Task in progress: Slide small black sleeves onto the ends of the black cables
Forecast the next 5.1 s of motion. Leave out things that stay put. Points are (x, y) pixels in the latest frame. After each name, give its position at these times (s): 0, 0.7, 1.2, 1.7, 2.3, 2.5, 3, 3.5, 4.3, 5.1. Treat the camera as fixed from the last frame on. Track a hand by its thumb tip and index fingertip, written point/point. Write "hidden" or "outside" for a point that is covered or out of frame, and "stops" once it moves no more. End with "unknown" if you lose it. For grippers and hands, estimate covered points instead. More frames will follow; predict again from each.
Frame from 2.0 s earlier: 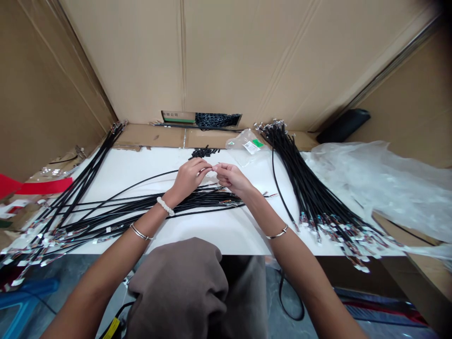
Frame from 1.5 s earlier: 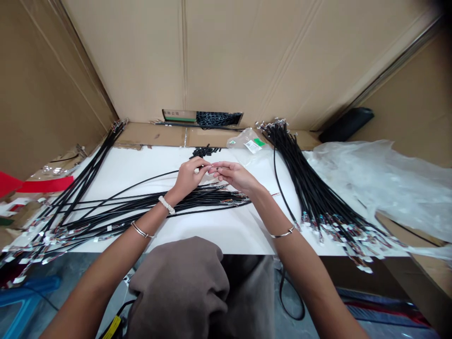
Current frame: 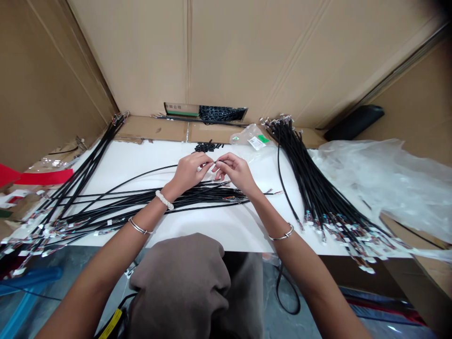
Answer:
small black sleeve: (215, 162) (210, 167) (206, 169) (208, 168) stops
left hand: (213, 164)/(212, 167) (207, 172)/(211, 165) (203, 171)/(202, 178) (205, 168)/(205, 174) (205, 170)/(204, 174) (205, 169)/(205, 172) (204, 170)/(203, 177) stops
right hand: (216, 162)/(219, 164) (213, 167)/(213, 169) (209, 169)/(209, 172) (211, 166)/(211, 171) (209, 168)/(211, 172) (210, 168)/(211, 171) (209, 169)/(210, 173) (210, 169)/(212, 173) stops

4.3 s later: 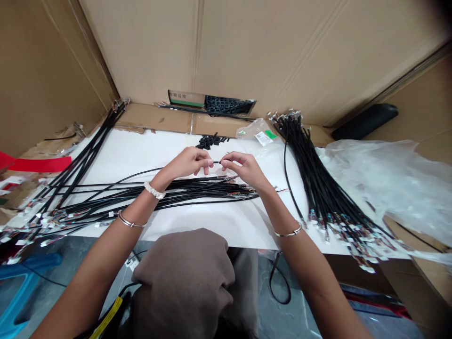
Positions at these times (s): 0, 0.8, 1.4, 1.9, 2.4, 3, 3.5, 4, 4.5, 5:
red thread snips: hidden hidden hidden hidden hidden (241, 159) (236, 157) (243, 143) (231, 157) (230, 157)
left hand: (214, 163)/(213, 169) (212, 162)/(211, 170) (213, 161)/(211, 170) (213, 162)/(212, 170) (213, 162)/(213, 170) (212, 164)/(212, 170) (213, 166)/(212, 171) (211, 157)/(211, 160) stops
right hand: (222, 162)/(220, 165) (220, 163)/(218, 164) (219, 162)/(218, 164) (219, 163)/(219, 164) (220, 161)/(219, 162) (237, 164)/(236, 163) (239, 163)/(236, 157) (241, 144)/(239, 151) (222, 156)/(225, 159) (222, 156)/(224, 160)

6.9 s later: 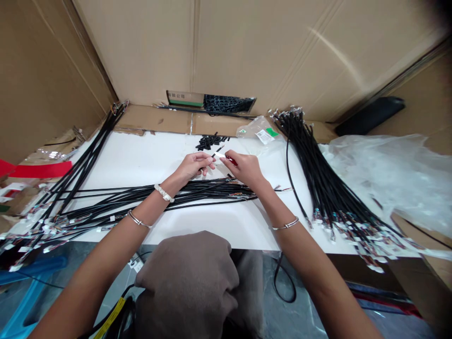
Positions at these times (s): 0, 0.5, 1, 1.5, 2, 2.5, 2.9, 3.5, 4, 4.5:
red thread snips: (230, 159) (232, 158) (230, 159) (231, 159) (231, 160) (231, 159) (231, 160) (252, 148) (252, 152) hidden
right hand: (222, 158)/(226, 162) (223, 157)/(227, 159) (223, 158)/(227, 162) (222, 158)/(227, 162) (222, 158)/(227, 160) (222, 157)/(227, 160) (221, 157)/(227, 160) (248, 149)/(250, 148) (247, 144)/(243, 145) (224, 165)/(224, 166)

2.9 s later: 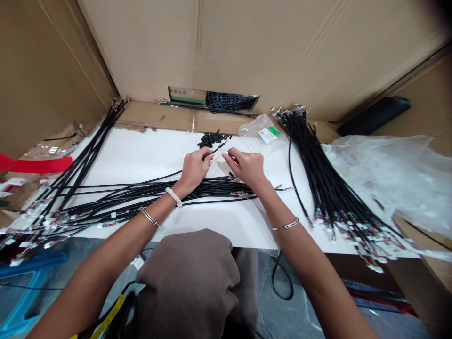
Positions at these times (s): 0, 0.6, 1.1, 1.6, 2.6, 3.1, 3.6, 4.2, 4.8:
black cable: (141, 183) (142, 182) (143, 181) (143, 180) (144, 177) (138, 182) (138, 183) (128, 184) (121, 181)
red thread snips: (233, 158) (254, 146) (254, 150) hidden hidden hidden hidden hidden hidden
left hand: (212, 155)/(214, 158) (213, 154)/(213, 158) (214, 158)/(214, 162) (216, 163)/(216, 168) (215, 163)/(220, 167) (218, 164)/(224, 166) (221, 161)/(221, 161) (219, 157)/(217, 162) (211, 155)/(213, 161)
right hand: (224, 155)/(229, 158) (250, 147)/(252, 147) (250, 143)/(245, 143) (226, 163)/(226, 164) (230, 166)/(229, 171) (232, 165)/(232, 172) (233, 159)/(231, 164) (225, 156)/(226, 162) (217, 156)/(220, 162)

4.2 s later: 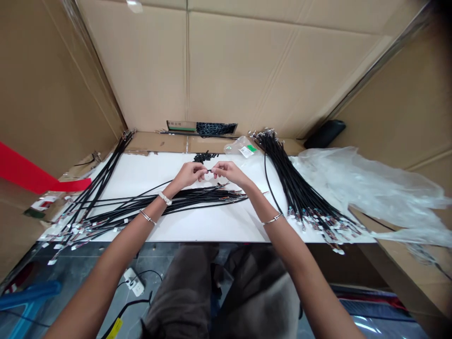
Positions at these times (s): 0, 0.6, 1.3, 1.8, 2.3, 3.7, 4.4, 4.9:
black cable: (140, 194) (134, 193) (137, 188) (143, 190) (147, 189) (155, 187) stops
right hand: (211, 169)/(213, 174) (206, 170)/(209, 174) (206, 166)/(210, 172) (210, 163)/(211, 171) (221, 185)/(222, 184) (218, 168)/(218, 169) stops

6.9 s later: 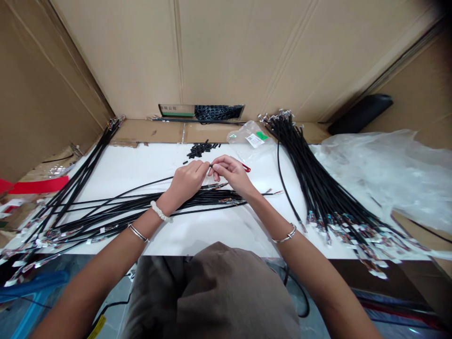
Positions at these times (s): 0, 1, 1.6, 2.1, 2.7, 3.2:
small black sleeve: (211, 165) (199, 173) (202, 172) (203, 171) (204, 170) hidden
left hand: (204, 169)/(206, 173) (196, 173)/(196, 181) (201, 174)/(198, 179) (200, 174)/(199, 175) (200, 172)/(200, 175) (176, 150)/(210, 152)
right hand: (214, 166)/(214, 165) (213, 168)/(213, 171) (206, 171)/(207, 175) (207, 170)/(207, 174) (213, 166)/(215, 173) (263, 135)/(220, 139)

